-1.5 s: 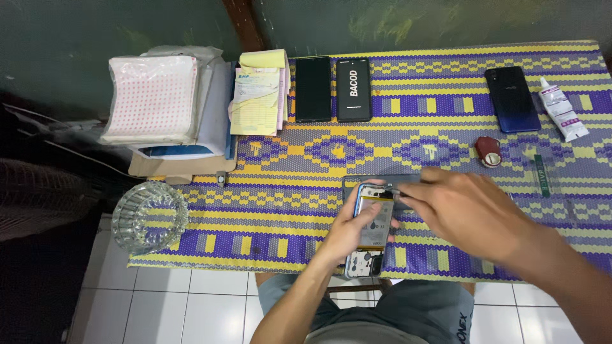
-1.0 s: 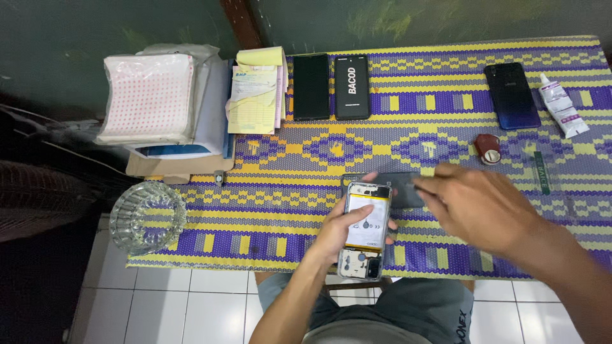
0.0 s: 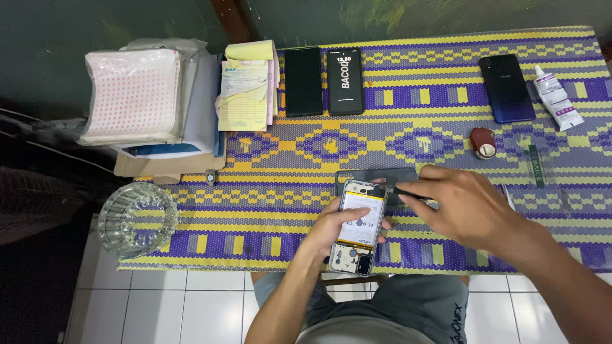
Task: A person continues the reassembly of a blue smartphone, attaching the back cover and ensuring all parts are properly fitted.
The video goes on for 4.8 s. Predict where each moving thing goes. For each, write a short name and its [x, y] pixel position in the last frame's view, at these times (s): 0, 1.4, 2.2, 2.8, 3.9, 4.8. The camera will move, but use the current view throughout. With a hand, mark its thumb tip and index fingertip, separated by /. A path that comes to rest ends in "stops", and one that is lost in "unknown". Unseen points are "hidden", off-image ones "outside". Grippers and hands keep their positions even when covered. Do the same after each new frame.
opened blue smartphone: [359, 228] [364, 233] [363, 235] [362, 239] [356, 242] [356, 242]
black precision screwdriver: [413, 195] [397, 196] [404, 199] [405, 199] [397, 210] [394, 209]
left hand: [370, 216]/[382, 189] [375, 222]/[382, 187] [374, 225]/[384, 192] [370, 231]/[384, 193] [361, 239]/[383, 197] [360, 237]/[384, 197]
right hand: [406, 203]/[396, 190] [429, 218]/[415, 208] [424, 233]/[394, 205] [419, 227]/[402, 204] [414, 241]/[395, 211] [413, 240]/[396, 208]

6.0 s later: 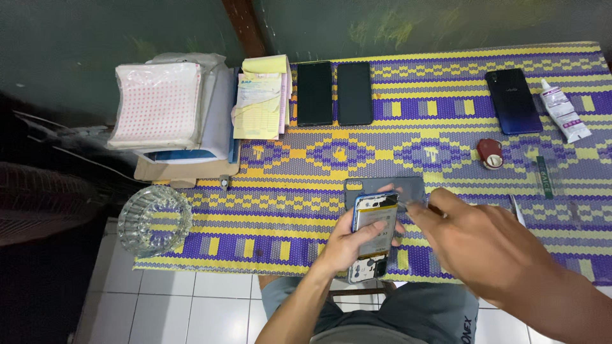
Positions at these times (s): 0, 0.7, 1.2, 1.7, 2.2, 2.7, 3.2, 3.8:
opened blue smartphone: [372, 237] [368, 240] [368, 239] [366, 233] [369, 234] [368, 228] [369, 226] [366, 223]
black precision screwdriver: [406, 204] [413, 203] [411, 209] [408, 206] [406, 203] [410, 196] [409, 194] [403, 190]
left hand: [385, 229]/[393, 192] [374, 227]/[387, 190] [374, 227]/[387, 188] [376, 221]/[381, 183] [380, 223]/[385, 188] [376, 217]/[377, 186] [376, 214]/[378, 183] [373, 212]/[381, 194]
right hand: [439, 238]/[418, 217] [438, 238]/[423, 205] [448, 240]/[425, 218] [416, 225]/[426, 220] [434, 221]/[433, 223] [399, 216]/[407, 194] [406, 215]/[415, 194] [415, 201]/[421, 197]

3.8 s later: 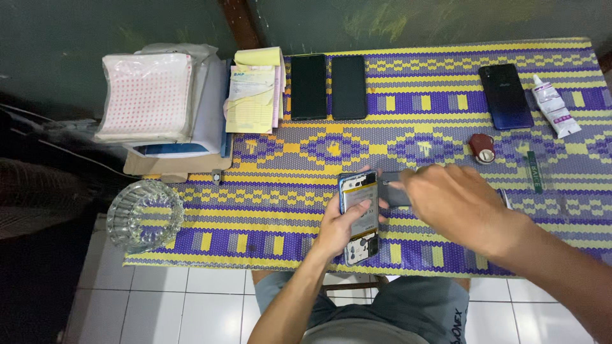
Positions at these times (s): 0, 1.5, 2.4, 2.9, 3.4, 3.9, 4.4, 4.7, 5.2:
black precision screwdriver: [396, 184] [433, 203] [436, 200] [420, 195] [415, 192] [413, 189] [402, 186] [400, 186] [405, 188]
left hand: [366, 206]/[374, 189] [376, 214]/[378, 184] [378, 204]/[375, 190] [365, 212]/[375, 174] [370, 214]/[377, 180] [372, 214]/[370, 193] [374, 216]/[374, 177] [378, 211]/[383, 184] [379, 213]/[383, 187]
right hand: [408, 196]/[414, 191] [402, 199]/[384, 183] [410, 201]/[397, 184] [413, 207]/[397, 193] [410, 197]/[394, 189] [413, 198]/[396, 193] [411, 195]/[407, 193] [421, 198]/[416, 204] [408, 196]/[403, 185]

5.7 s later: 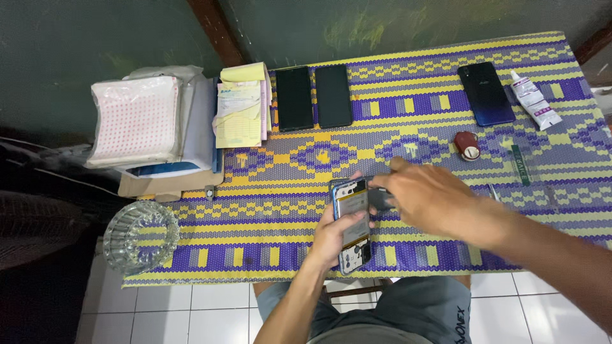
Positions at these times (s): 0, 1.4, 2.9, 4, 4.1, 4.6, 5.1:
opened blue smartphone: [352, 226] [353, 226] [344, 220] [337, 220] [339, 214] [363, 217] [374, 242]
black precision screwdriver: [384, 190] [422, 204] [430, 204] [444, 183] [445, 183] [453, 196] [453, 196]
left hand: [367, 218]/[360, 201] [368, 218]/[372, 194] [356, 212]/[355, 184] [333, 207]/[338, 197] [330, 203]/[330, 195] [339, 227]/[345, 207] [327, 253]/[370, 233]
right hand: [393, 198]/[373, 183] [390, 206]/[378, 192] [403, 196]/[392, 184] [441, 202]/[441, 179] [438, 195]/[444, 175] [400, 224]/[400, 213] [417, 235]/[402, 215]

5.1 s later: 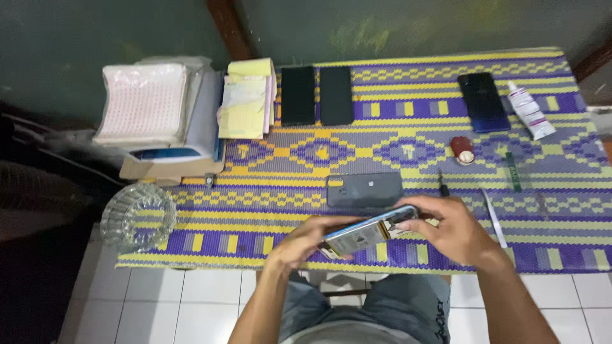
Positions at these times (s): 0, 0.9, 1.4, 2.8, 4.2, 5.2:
opened blue smartphone: [368, 231] [361, 196] [348, 198] [345, 204] [356, 215] [367, 217]
red keychain with ejector pin: [462, 150] [462, 150] [468, 144] [462, 167] [383, 202] [412, 207]
left hand: [321, 236]/[364, 224] [359, 207]/[359, 176] [350, 199]/[358, 171] [345, 201]/[351, 174] [353, 214]/[353, 189] [371, 221]/[352, 180]
right hand: [410, 227]/[397, 207] [362, 225]/[365, 214] [455, 153]/[475, 138] [476, 141]/[479, 137] [373, 200]/[377, 198] [400, 198]/[399, 198]

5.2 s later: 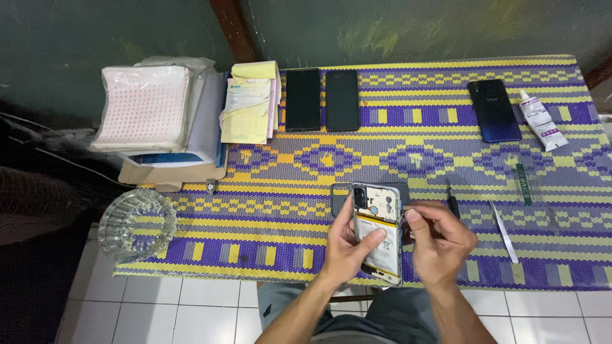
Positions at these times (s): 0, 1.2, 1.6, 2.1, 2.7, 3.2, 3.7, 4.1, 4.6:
opened blue smartphone: [378, 233] [368, 220] [367, 222] [365, 222] [361, 220] [367, 222] [364, 223] [337, 212] [313, 209]
red keychain with ejector pin: [426, 226] [489, 166] stops
small SIM card tray: hidden hidden hidden hidden hidden hidden [421, 197] [430, 184] [362, 192]
left hand: [382, 238]/[362, 193] [382, 224]/[352, 188] [376, 225]/[352, 186] [375, 223]/[350, 187] [369, 221]/[343, 184] [374, 223]/[349, 185] [372, 225]/[349, 186] [343, 212]/[314, 183] [317, 207]/[292, 184]
right hand: [413, 215]/[411, 214] [399, 203]/[390, 195] [396, 207]/[388, 202] [387, 203]/[385, 201] [390, 199]/[386, 198] [389, 196]/[391, 194] [395, 201]/[389, 198] [405, 189]/[400, 184] [363, 209]/[353, 206]

